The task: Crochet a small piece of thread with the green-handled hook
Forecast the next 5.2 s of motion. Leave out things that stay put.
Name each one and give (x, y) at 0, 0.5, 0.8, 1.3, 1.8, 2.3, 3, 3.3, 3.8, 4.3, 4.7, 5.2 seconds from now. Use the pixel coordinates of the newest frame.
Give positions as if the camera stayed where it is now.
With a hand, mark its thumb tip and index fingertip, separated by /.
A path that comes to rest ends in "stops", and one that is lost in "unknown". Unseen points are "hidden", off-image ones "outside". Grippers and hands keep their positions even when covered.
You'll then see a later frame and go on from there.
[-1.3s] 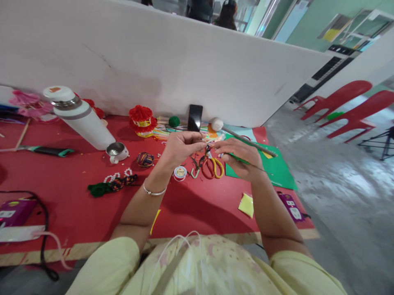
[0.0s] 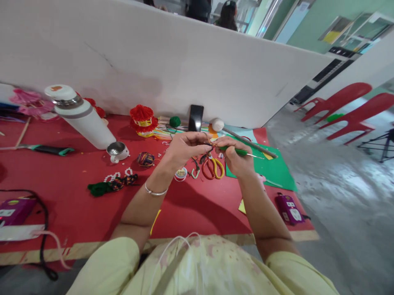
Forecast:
green-handled crochet hook: (236, 151) (233, 149) (232, 150) (228, 155) (231, 156) (240, 159) (218, 163) (227, 162) (242, 160) (247, 160) (246, 162) (231, 163)
small multicolored crochet piece with thread: (211, 150) (210, 152) (208, 150) (207, 144) (203, 145) (204, 149) (205, 142) (204, 149) (204, 151) (204, 155) (206, 156) (209, 150)
left hand: (213, 149)/(211, 139) (215, 150)/(213, 140) (212, 146)/(209, 136) (209, 140)/(207, 131) (205, 140)/(204, 133) (206, 146)/(204, 141) (207, 138)/(206, 130) (204, 141)/(204, 134) (205, 148)/(205, 142) (202, 155)/(206, 150) (206, 155)/(208, 148) (211, 148)/(209, 143)
right hand: (227, 149)/(218, 146) (224, 149)/(216, 142) (223, 148)/(215, 143) (214, 150)/(212, 141) (218, 153)/(213, 143) (226, 159)/(215, 155) (206, 155)/(207, 145) (210, 158)/(207, 148) (223, 161)/(215, 155) (225, 165)/(215, 160) (227, 165)/(218, 159) (219, 163)/(214, 152)

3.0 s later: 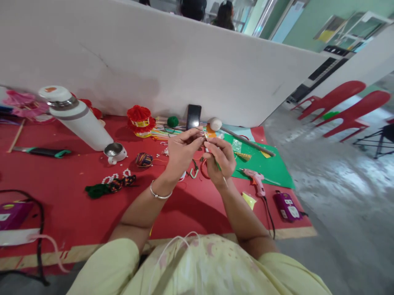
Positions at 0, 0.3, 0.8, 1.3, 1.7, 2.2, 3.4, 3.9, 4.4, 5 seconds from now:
green-handled crochet hook: (216, 162) (225, 162) (240, 160) (245, 159) (244, 161) (230, 162) (226, 165) (240, 162) (257, 157) (253, 158)
small multicolored crochet piece with thread: (204, 142) (202, 148) (203, 151) (202, 155) (205, 156) (207, 150) (205, 148) (204, 152) (208, 159) (215, 156)
left hand: (206, 137)/(204, 130) (203, 141)/(203, 134) (203, 148)/(203, 142) (201, 155)/(205, 150) (205, 155)/(206, 148) (209, 147)/(207, 142) (208, 141)/(205, 136) (207, 146)/(203, 142) (211, 157)/(208, 153) (216, 158)/(216, 145)
right hand: (204, 155)/(205, 144) (209, 158)/(205, 147) (221, 161)/(213, 155) (223, 165)/(213, 160) (225, 165)/(216, 158) (218, 162)/(213, 151) (212, 160)/(210, 149) (223, 164)/(216, 155) (236, 166)/(223, 162) (234, 164)/(222, 160)

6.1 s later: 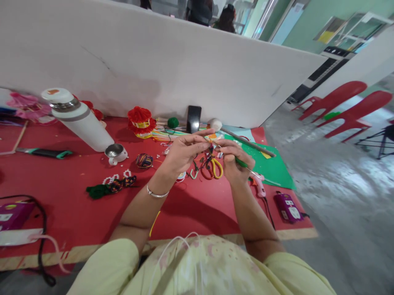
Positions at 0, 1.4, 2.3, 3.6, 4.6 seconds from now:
green-handled crochet hook: (238, 161) (228, 156) (235, 162) (250, 158) (226, 158)
small multicolored crochet piece with thread: (211, 150) (217, 161) (215, 154) (211, 162) (210, 149)
left hand: (213, 145)/(208, 146) (218, 160)/(218, 147) (214, 151)/(216, 142) (214, 163)/(212, 158) (214, 146)/(216, 144)
right hand: (225, 158)/(220, 150) (234, 153)/(223, 160) (225, 156)/(218, 153) (235, 166)/(226, 160) (210, 150)/(213, 142)

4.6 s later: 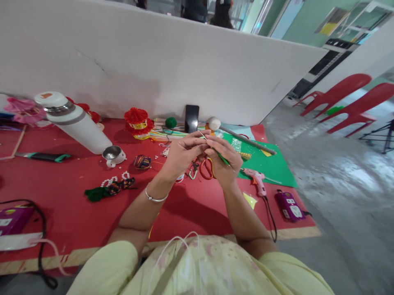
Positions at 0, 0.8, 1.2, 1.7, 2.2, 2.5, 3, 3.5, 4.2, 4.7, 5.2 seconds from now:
green-handled crochet hook: (222, 158) (221, 167) (227, 156) (226, 153) (225, 154) (225, 155) (237, 160) (244, 163) (228, 161) (229, 158) (213, 144)
small multicolored crochet piece with thread: (206, 149) (207, 146) (207, 146) (205, 145) (205, 146) (204, 148) (205, 154) (203, 158) (208, 150) (208, 153) (199, 149)
left hand: (209, 147)/(212, 145) (209, 146)/(209, 138) (211, 147)/(208, 137) (208, 143)/(204, 138) (208, 141)/(205, 139) (207, 144)/(204, 137) (209, 150)/(208, 142) (208, 154)/(208, 148) (208, 145)/(213, 144) (210, 146)/(211, 144) (204, 137)/(200, 141)
right hand: (206, 150)/(208, 142) (206, 155)/(210, 147) (214, 151)/(212, 143) (215, 148)/(210, 142) (213, 148)/(208, 142) (213, 152)/(209, 144) (216, 160)/(215, 150) (221, 164)/(218, 155) (212, 155)/(212, 145) (224, 148)/(211, 140) (197, 156)/(198, 143)

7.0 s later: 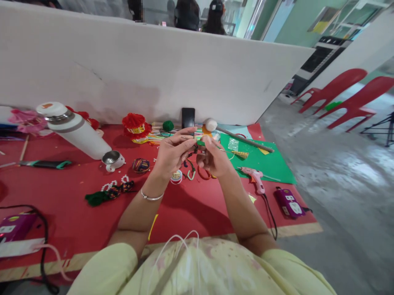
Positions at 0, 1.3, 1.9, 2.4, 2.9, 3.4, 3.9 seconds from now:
green-handled crochet hook: hidden (211, 133) (208, 136) (216, 130) (214, 132) (233, 126) (239, 123)
small multicolored crochet piece with thread: (198, 149) (204, 137) (198, 138) (212, 138) (213, 140) (230, 135) (234, 131)
left hand: (199, 140)/(196, 142) (188, 136)/(194, 130) (199, 139)/(192, 125) (188, 143)/(189, 130) (182, 126)/(188, 128) (177, 128)/(176, 129) (189, 134)/(191, 135)

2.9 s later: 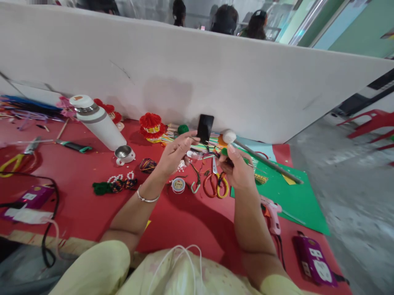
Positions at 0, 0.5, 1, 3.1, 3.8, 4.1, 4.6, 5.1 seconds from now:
green-handled crochet hook: (226, 152) (251, 151) (260, 148) (219, 161) (215, 164) (217, 162) (218, 162) (218, 158)
small multicolored crochet piece with thread: (223, 161) (246, 160) (251, 156) (215, 168) (203, 154) stops
left hand: (191, 139)/(199, 140) (187, 138)/(186, 138) (197, 148)/(200, 148) (191, 158)/(201, 145) (202, 153)/(198, 138) (203, 154)/(198, 136) (204, 154)/(200, 139) (205, 153)/(200, 140)
right hand: (230, 144)/(223, 160) (256, 142)/(245, 159) (265, 139)/(253, 157) (220, 153)/(214, 171) (202, 160)/(204, 155) (207, 156)/(207, 155) (203, 159)/(206, 152) (209, 153)/(205, 148)

